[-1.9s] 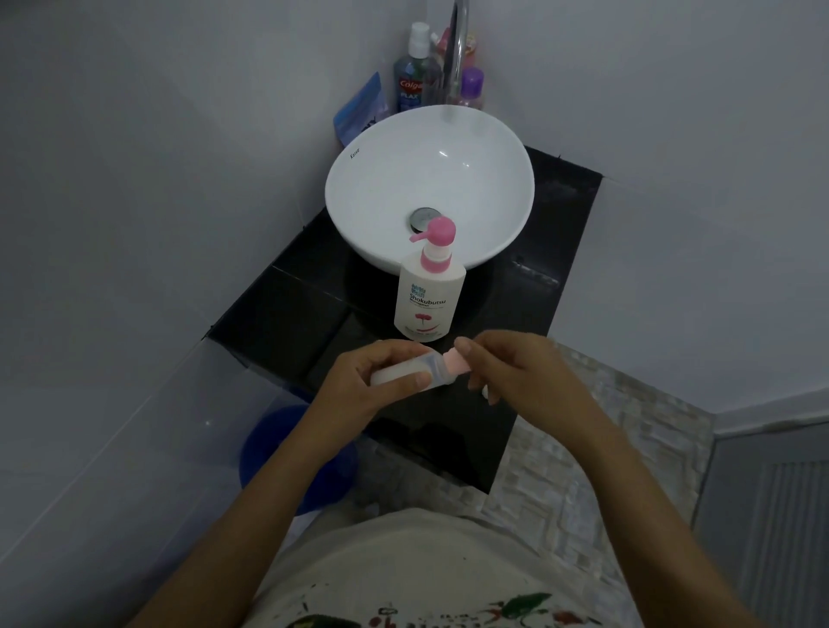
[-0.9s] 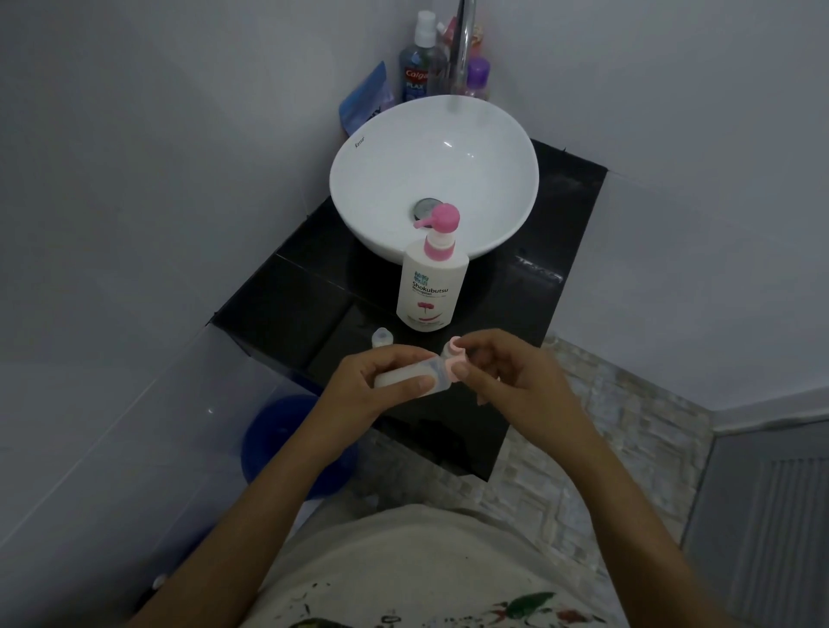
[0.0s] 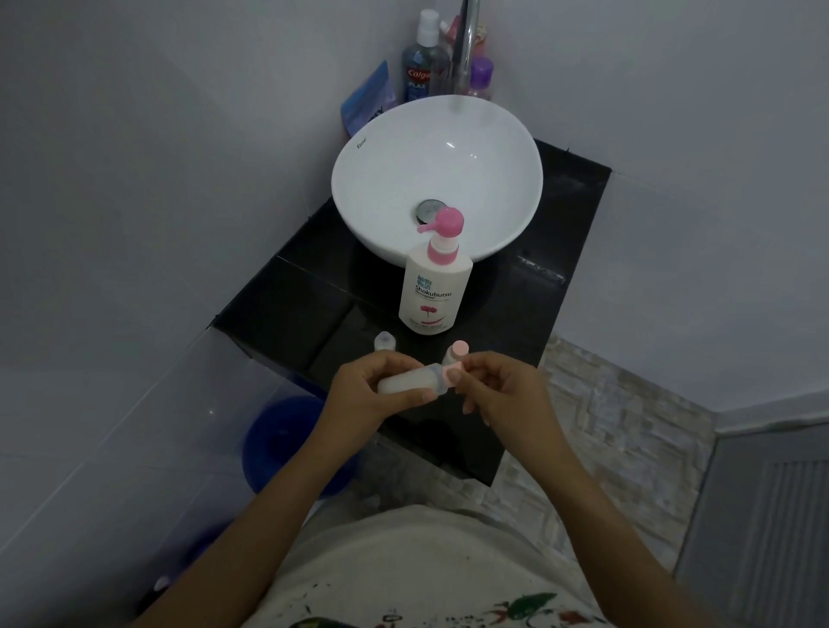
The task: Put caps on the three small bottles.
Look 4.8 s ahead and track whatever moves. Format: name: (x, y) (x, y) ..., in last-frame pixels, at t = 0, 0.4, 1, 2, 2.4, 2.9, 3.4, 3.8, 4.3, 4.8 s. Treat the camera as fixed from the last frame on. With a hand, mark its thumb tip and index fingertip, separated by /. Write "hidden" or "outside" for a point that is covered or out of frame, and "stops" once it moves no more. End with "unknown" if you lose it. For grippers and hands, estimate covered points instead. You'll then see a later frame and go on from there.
small bottle with pink cap: (418, 381) (428, 354) (422, 354) (428, 350) stops
small translucent white bottle: (385, 343) (385, 343) (386, 348) (392, 344) (418, 364) (430, 376) stops
small white cap: hidden hidden hidden (493, 376) (465, 336) (477, 364) stops
left hand: (429, 393)/(424, 366) (383, 381)/(370, 358) (395, 366)/(387, 337) (390, 349)/(390, 322) (417, 359)/(426, 341) (431, 370)/(440, 349) (434, 364)/(445, 346) (437, 366)/(450, 345) (434, 366)/(446, 347) (430, 372)/(440, 348)
right hand: (452, 370)/(449, 367) (434, 343)/(434, 331) (420, 343)/(426, 322) (493, 370)/(497, 374) (471, 344)/(462, 322) (478, 339)/(472, 369) (475, 335)/(473, 357) (475, 338)/(473, 350) (469, 361)/(467, 351) (466, 364)/(461, 359)

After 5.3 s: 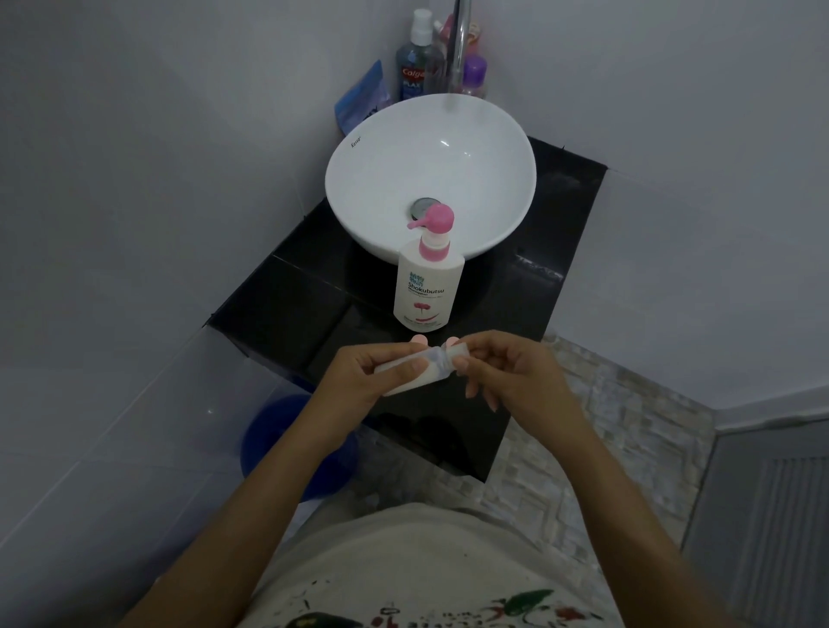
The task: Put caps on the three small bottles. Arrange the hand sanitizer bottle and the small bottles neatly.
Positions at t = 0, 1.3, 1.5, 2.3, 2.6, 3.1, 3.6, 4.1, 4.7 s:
small translucent white bottle: (416, 370) (385, 354) stops
small white cap: (457, 354) (391, 333) (388, 338) (384, 345) stops
white pump bottle with pink top: (427, 280) (427, 280) (427, 280) (427, 280) (429, 277) (420, 281) (279, 249) (234, 243) (225, 243)
left hand: (418, 364)/(426, 345) (392, 362)/(384, 337) (392, 360)/(385, 338) (366, 339)/(359, 305) (409, 301)/(406, 259) (404, 306)/(399, 280) (283, 278)/(261, 260) (244, 269)/(219, 265) (232, 264)/(203, 255)
right hand: (456, 356)/(450, 350) (478, 333)/(473, 342) (479, 335)/(475, 347) (472, 321)/(479, 309) (444, 312)/(450, 279) (433, 304)/(432, 283) (309, 266)/(295, 247) (265, 253)/(246, 234) (255, 249)/(237, 230)

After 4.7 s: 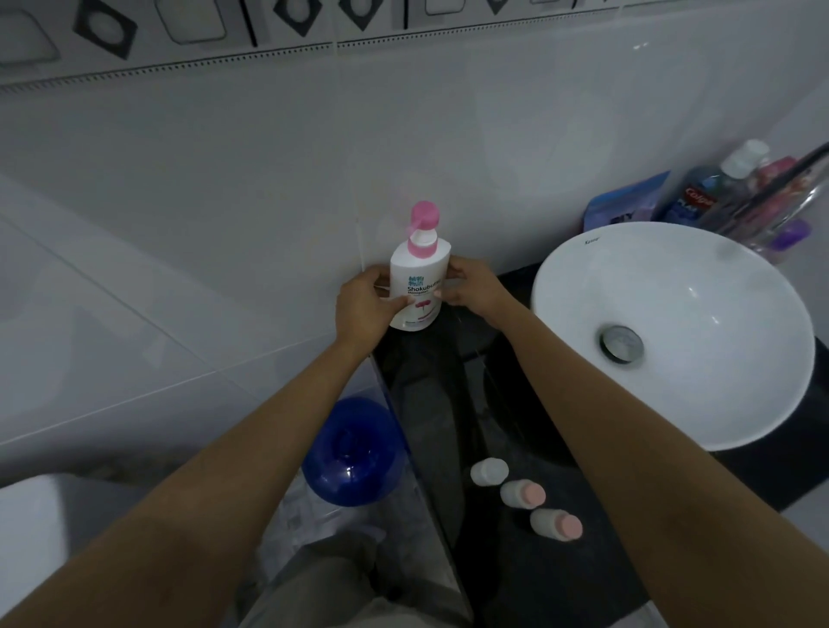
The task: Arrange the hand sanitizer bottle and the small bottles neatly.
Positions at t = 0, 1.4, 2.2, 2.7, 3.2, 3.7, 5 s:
small bottle with pink cap: (522, 495) (520, 495) (476, 378) (438, 329) stops
small bottle with pink cap: (556, 524) (556, 524) (556, 524) (556, 524) (556, 524) (556, 524) (529, 470)
small translucent white bottle: (488, 473) (489, 472) (432, 368) (405, 337) (410, 333) stops
small white cap: (495, 471) (493, 467) (432, 358) (405, 327) (410, 323) stops
left hand: (412, 299)/(395, 277) (486, 496)/(503, 467) (438, 379)/(434, 352) (411, 345)/(405, 330) (412, 346)/(403, 330) (410, 352)/(401, 335) (447, 472)/(447, 440)
right hand: (438, 296)/(434, 268) (520, 501)/(534, 485) (472, 383)/(485, 373) (438, 330)/(448, 325) (436, 328)/(443, 324) (435, 333)/(444, 326) (527, 479)/(542, 461)

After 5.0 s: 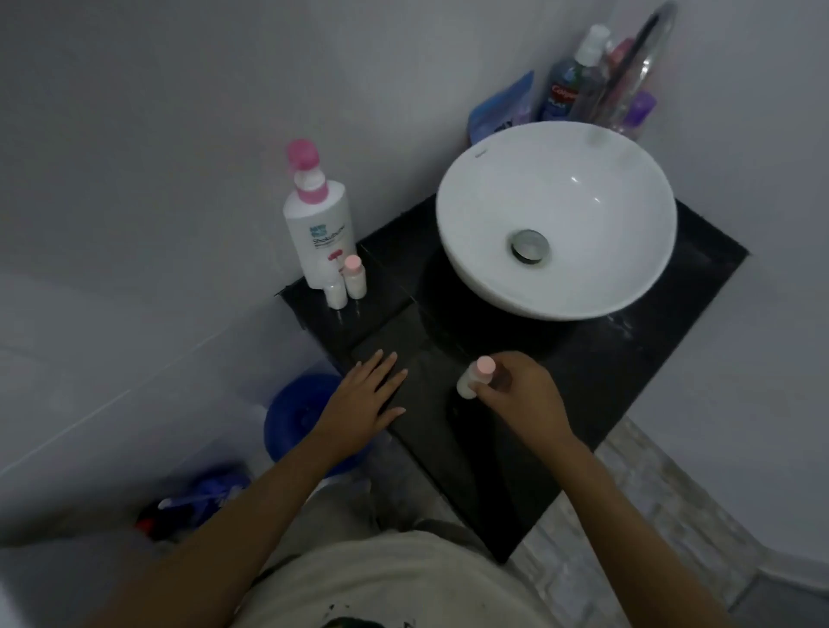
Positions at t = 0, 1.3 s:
small bottle with pink cap: (475, 377) (371, 265)
right hand: (474, 384)/(484, 365) (371, 270)/(375, 259)

